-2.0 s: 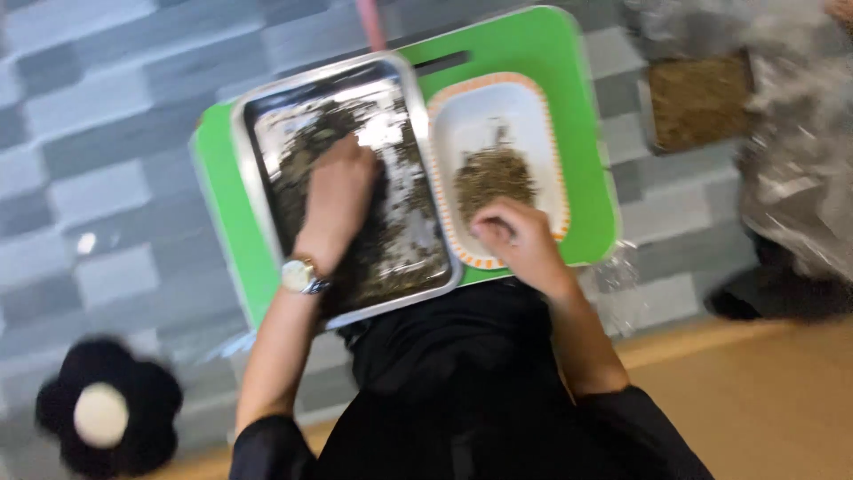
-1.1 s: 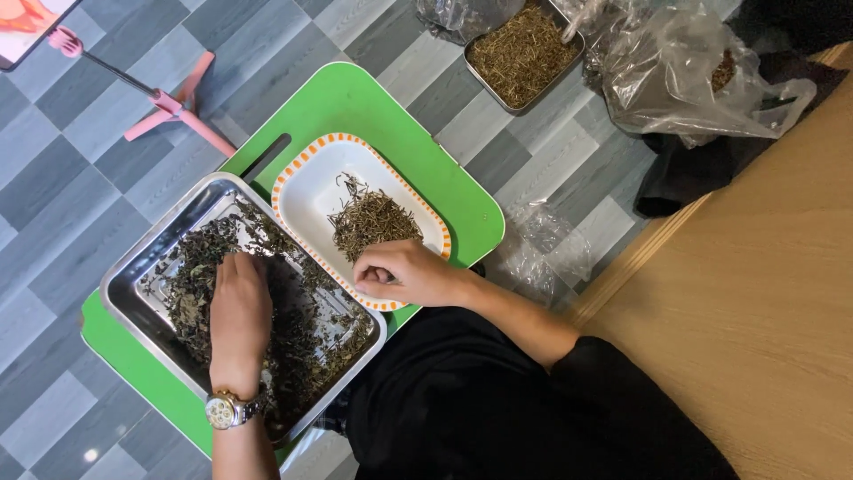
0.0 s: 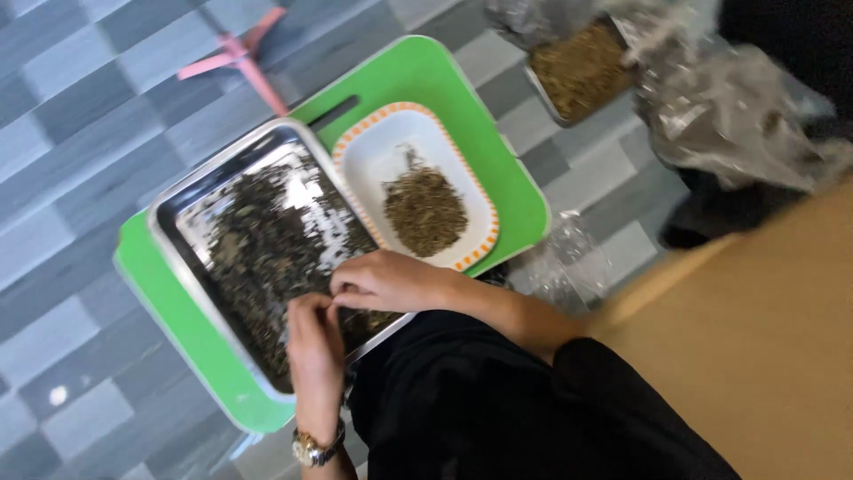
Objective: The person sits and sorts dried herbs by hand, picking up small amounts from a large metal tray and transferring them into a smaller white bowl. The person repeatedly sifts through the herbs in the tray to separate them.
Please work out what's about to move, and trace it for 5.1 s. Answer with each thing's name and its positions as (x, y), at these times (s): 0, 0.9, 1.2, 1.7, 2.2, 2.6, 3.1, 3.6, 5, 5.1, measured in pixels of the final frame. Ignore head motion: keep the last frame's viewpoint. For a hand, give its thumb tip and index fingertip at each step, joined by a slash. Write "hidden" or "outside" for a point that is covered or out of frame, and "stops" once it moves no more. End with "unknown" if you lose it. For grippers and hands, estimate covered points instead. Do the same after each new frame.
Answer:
left hand: (337, 308)/(326, 303) (331, 318)/(325, 309) (331, 318)/(325, 309) (345, 313)/(336, 301) (316, 264)/(311, 263) (326, 216)/(303, 187) (288, 211)/(287, 202) (318, 192)/(292, 153) (260, 243)/(267, 235) (250, 242)/(259, 227)
right hand: (341, 300)/(343, 294) (346, 308)/(350, 302) (348, 308)/(351, 301) (347, 299)/(353, 295) (400, 260)/(397, 256) (411, 244)/(405, 230) (409, 242)/(402, 233) (405, 244)/(399, 237) stops

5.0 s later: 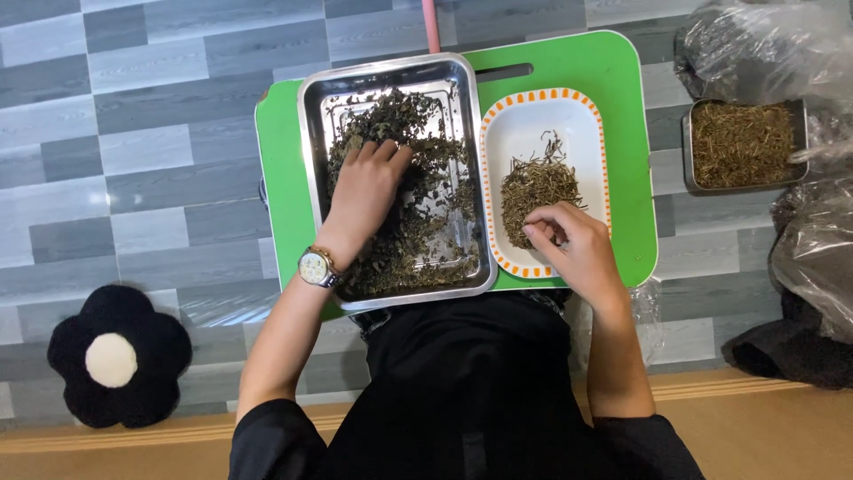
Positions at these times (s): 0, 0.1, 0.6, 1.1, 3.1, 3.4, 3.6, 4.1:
pile of dark dried herb leaves: (397, 189) (400, 186) (400, 186) (393, 195) (394, 177) (391, 179) (386, 173) (392, 170)
left hand: (393, 164)/(403, 160) (388, 159)/(404, 150) (397, 181)/(395, 164) (393, 180)/(389, 182) (388, 240)/(388, 234) (390, 243)/(380, 239) (394, 258)/(373, 238) (393, 252)/(387, 231)
right hand: (529, 228)/(528, 222) (531, 226)/(530, 222) (532, 229)/(532, 222) (543, 231)/(545, 228) unknown

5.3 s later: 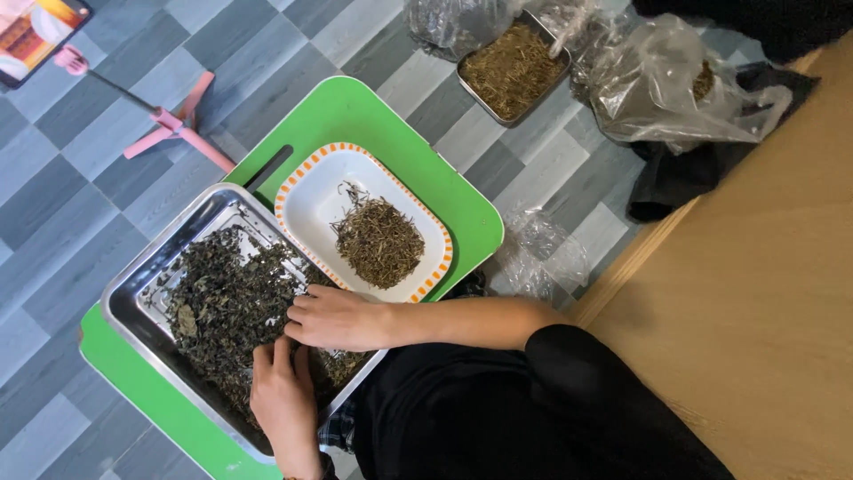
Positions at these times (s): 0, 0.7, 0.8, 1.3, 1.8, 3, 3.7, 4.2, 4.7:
pile of dark dried herb leaves: (247, 307) (258, 318) (261, 309) (246, 315) (253, 319) (249, 316) (255, 330) (251, 324) (259, 329)
left hand: (300, 353)/(289, 342) (295, 354)/(289, 365) (297, 353)/(288, 365) (288, 368)/(262, 363) (298, 371)/(275, 367) (293, 371)/(272, 367) (290, 375)/(251, 348) (289, 378)/(252, 356) (282, 383)/(249, 361)
right hand: (318, 329)/(308, 325) (309, 285)/(300, 261) (303, 275)/(287, 254) (269, 323)/(210, 303) (246, 315)/(235, 313) (259, 309)/(239, 313) (283, 296)/(268, 285) (250, 301)/(242, 299) (248, 297)/(250, 293)

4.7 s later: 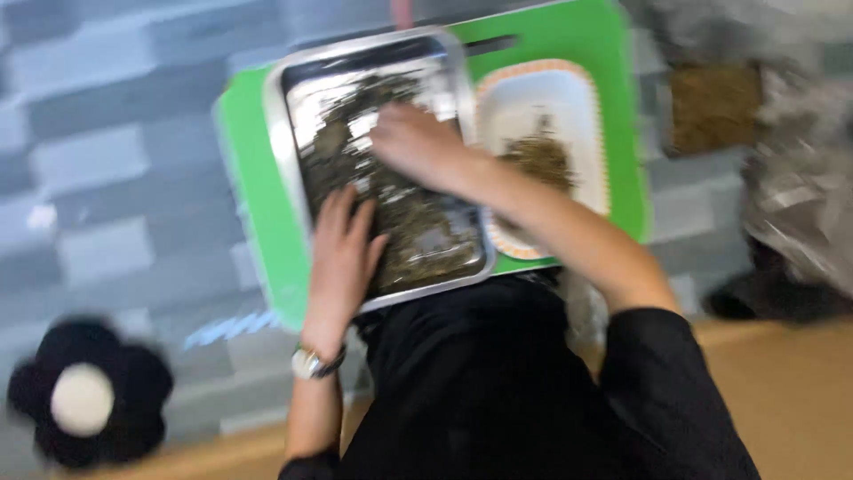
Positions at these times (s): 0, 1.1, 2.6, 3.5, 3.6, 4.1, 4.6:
pile of dark dried herb leaves: (384, 180) (368, 173) (373, 175) stops
left hand: (385, 240)/(371, 203) (359, 237)/(359, 203) (343, 150)/(353, 131) (351, 162)/(355, 140) (345, 157)/(351, 126) (378, 193)/(370, 175) (376, 200)/(364, 196)
right hand: (383, 146)/(383, 144) (386, 198)/(367, 186) (402, 165)/(384, 126) (404, 172)/(399, 159) (407, 158)/(402, 152) (399, 166)/(399, 157) (387, 158)/(394, 156)

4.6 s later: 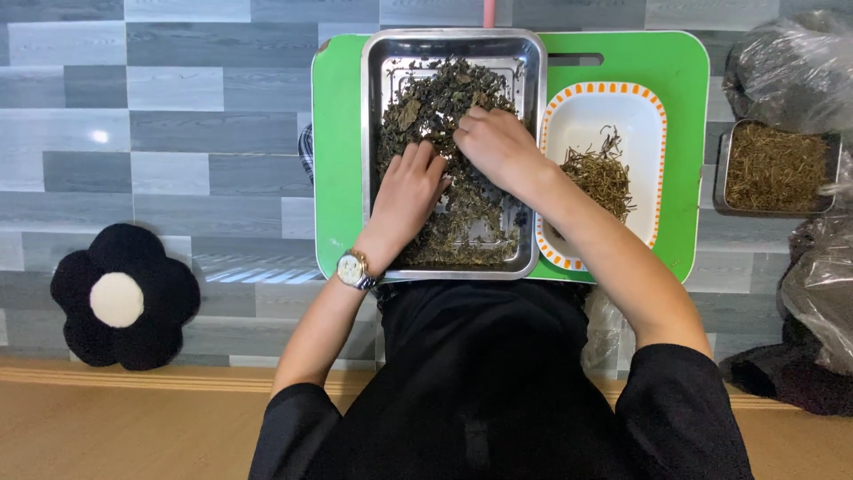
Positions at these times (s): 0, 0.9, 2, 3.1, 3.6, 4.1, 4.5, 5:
left hand: (446, 179)/(436, 172) (446, 220)/(438, 198) (424, 239)/(435, 225) (443, 207)/(436, 180) (440, 210)/(433, 181) (452, 211)/(448, 183) (477, 217)/(470, 210) (472, 212)/(469, 211)
right hand: (463, 142)/(470, 142) (473, 218)/(473, 188) (485, 224)/(487, 219) (434, 93)/(434, 87) (452, 93)/(440, 79) (480, 182)/(476, 177) (488, 213)/(484, 207) (489, 211)/(491, 212)

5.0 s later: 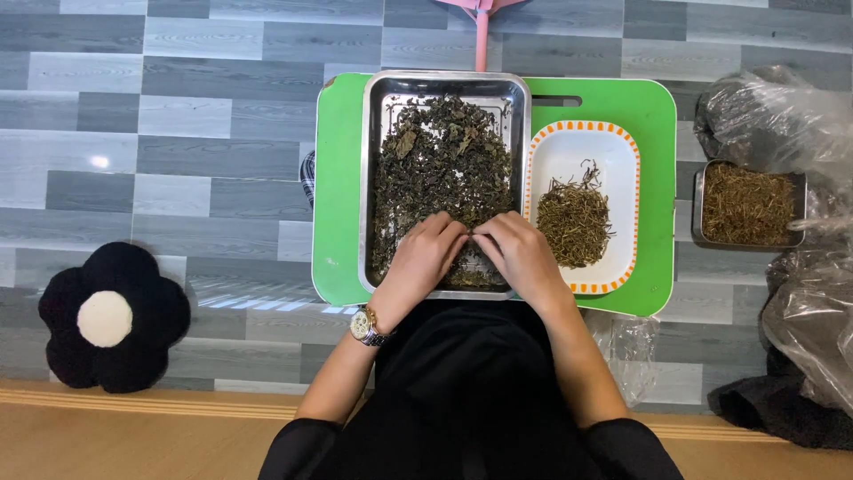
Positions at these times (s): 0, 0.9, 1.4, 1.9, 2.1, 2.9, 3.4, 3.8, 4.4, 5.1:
left hand: (463, 235)/(460, 235) (436, 263)/(429, 241) (438, 223)/(443, 195) (437, 241)/(453, 209) (427, 257)/(442, 223) (455, 202)/(440, 156) (451, 247)/(441, 213) (449, 250)/(437, 216) (451, 247)/(444, 216) (448, 249)/(461, 202)
right hand: (479, 235)/(480, 236) (459, 260)/(460, 241) (476, 243)/(475, 226) (499, 206)/(502, 186) (467, 205)/(452, 159) (478, 201)/(472, 173) (445, 141)/(444, 128) (426, 127)/(431, 125) (430, 130)/(430, 135) (487, 231)/(496, 207)

